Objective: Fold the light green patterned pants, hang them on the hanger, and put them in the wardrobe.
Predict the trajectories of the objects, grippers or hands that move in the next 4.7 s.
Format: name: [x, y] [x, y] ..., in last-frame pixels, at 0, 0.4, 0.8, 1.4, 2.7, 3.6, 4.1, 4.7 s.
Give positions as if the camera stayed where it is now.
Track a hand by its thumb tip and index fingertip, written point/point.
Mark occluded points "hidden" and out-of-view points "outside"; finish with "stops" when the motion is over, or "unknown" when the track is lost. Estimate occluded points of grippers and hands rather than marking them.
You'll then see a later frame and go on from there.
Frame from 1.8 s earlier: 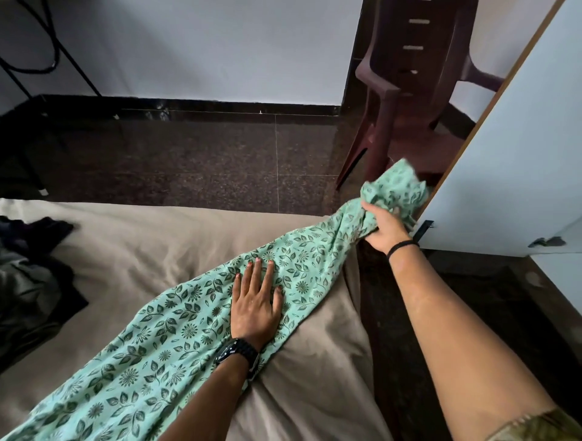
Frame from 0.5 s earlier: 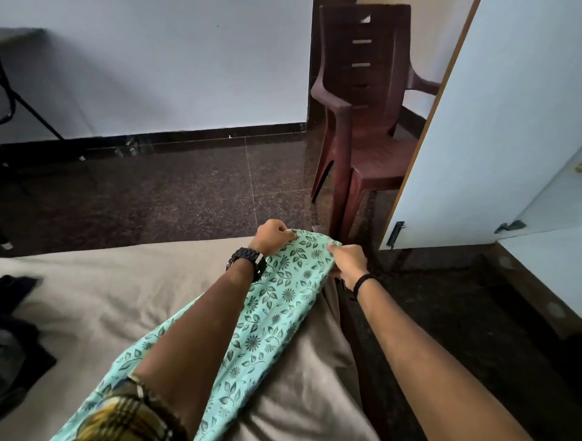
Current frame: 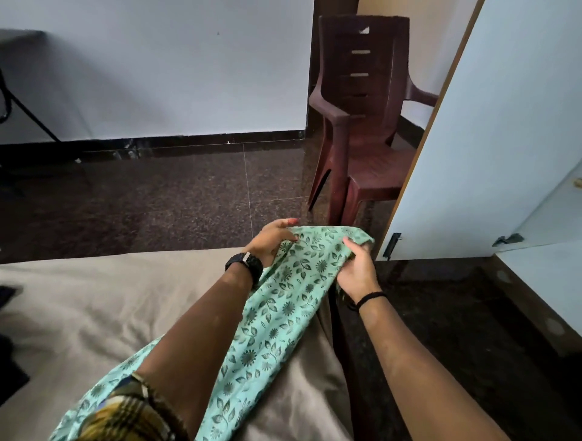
light green patterned pants: [259, 327] [262, 332] [165, 419] outside outside [136, 430] [169, 392] [237, 363]
left hand: [295, 242]/[299, 227] [297, 234]/[300, 234] [129, 295]/[188, 290] outside outside [224, 379]/[214, 342] [265, 308]/[254, 291] [276, 243]/[272, 253]
right hand: [338, 241]/[338, 236] [344, 250]/[336, 234] [211, 337]/[181, 314] outside outside/[96, 432] [266, 299]/[265, 294] [300, 279]/[301, 276] [333, 256]/[330, 251]

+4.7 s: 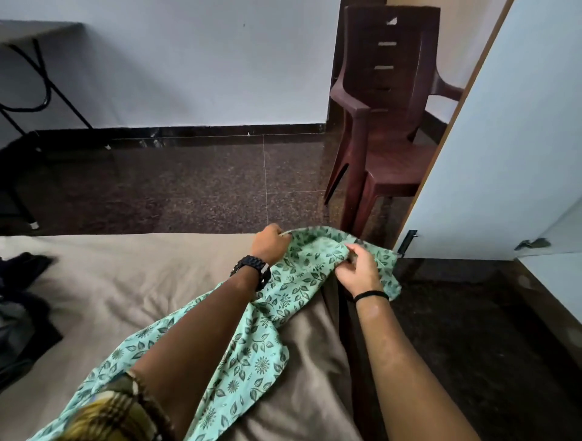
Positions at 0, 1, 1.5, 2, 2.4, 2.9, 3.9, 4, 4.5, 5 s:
light green patterned pants: [246, 341] [209, 361] [140, 411] [124, 423] [139, 416] [136, 418] [150, 406] [157, 401] [158, 396] [152, 405]
left hand: [289, 231]/[284, 241] [194, 219]/[234, 225] outside/[45, 439] outside outside outside [214, 295]/[213, 286] [224, 286]/[217, 291] [214, 279]/[208, 276] outside
right hand: [343, 247]/[341, 242] [244, 248]/[251, 256] outside outside outside outside [266, 339]/[262, 328] [266, 338]/[267, 323] [287, 346]/[281, 352] outside

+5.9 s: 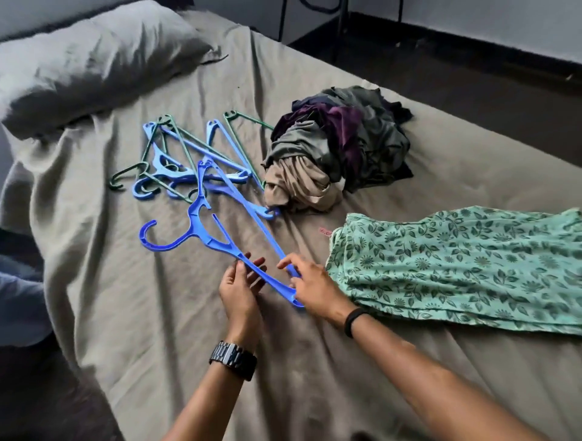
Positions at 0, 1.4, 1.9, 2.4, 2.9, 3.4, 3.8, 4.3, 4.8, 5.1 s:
light green patterned pants: [464, 268] [415, 252] [426, 251] [429, 265] [425, 268] [457, 252] [442, 260] [505, 265] outside outside
blue plastic hanger: [232, 232] outside outside [573, 263] [558, 265] [469, 253] [452, 258] [544, 244] outside outside
left hand: [240, 262]/[251, 256] outside outside [557, 266]/[569, 270] [544, 269]/[552, 273] [462, 252]/[470, 258] [450, 250]/[454, 255] [552, 220]/[566, 231] outside outside
right hand: [298, 278]/[279, 266] outside outside outside outside outside outside [527, 245]/[532, 226] outside outside

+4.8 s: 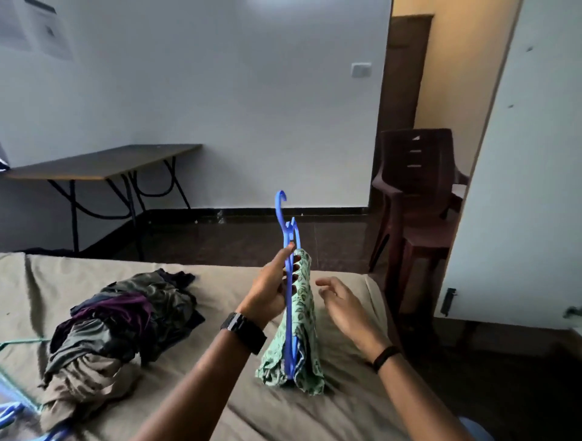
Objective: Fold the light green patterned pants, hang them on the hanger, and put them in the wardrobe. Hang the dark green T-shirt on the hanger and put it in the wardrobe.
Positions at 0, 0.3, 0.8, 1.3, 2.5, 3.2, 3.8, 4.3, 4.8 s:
light green patterned pants: [298, 323] [324, 337] [481, 273] [506, 221] hidden hidden hidden hidden hidden
blue plastic hanger: [290, 277] [349, 259] [470, 208] [515, 159] hidden hidden hidden hidden hidden
left hand: [295, 248]/[304, 262] [342, 224]/[362, 250] [455, 211]/[464, 212] [497, 206]/[503, 198] unknown
right hand: [320, 287]/[313, 285] [369, 282]/[368, 276] [499, 254]/[492, 248] [570, 193]/[557, 193] unknown

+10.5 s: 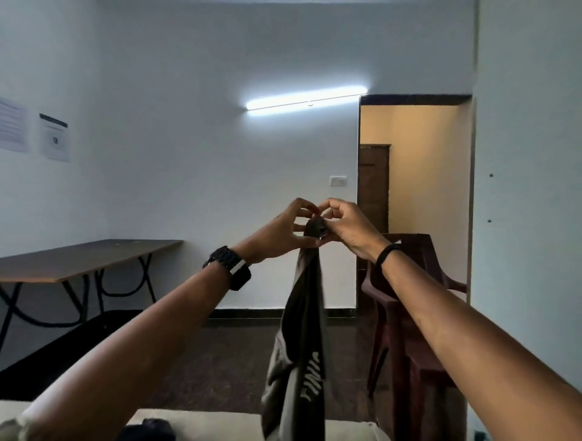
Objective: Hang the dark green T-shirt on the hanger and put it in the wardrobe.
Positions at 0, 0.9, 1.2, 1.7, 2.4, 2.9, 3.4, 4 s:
dark green T-shirt: [298, 355] [307, 300] [294, 284] [301, 261] [256, 391] outside outside outside
left hand: [319, 245]/[316, 215] [258, 207]/[254, 213] [266, 180]/[251, 184] [257, 131]/[229, 146] [238, 270]/[219, 280] [234, 414]/[221, 406] outside outside
right hand: [314, 220]/[312, 216] [381, 198]/[373, 198] [368, 176]/[362, 179] [368, 134]/[361, 154] [320, 280]/[326, 274] [300, 415]/[302, 402] outside outside

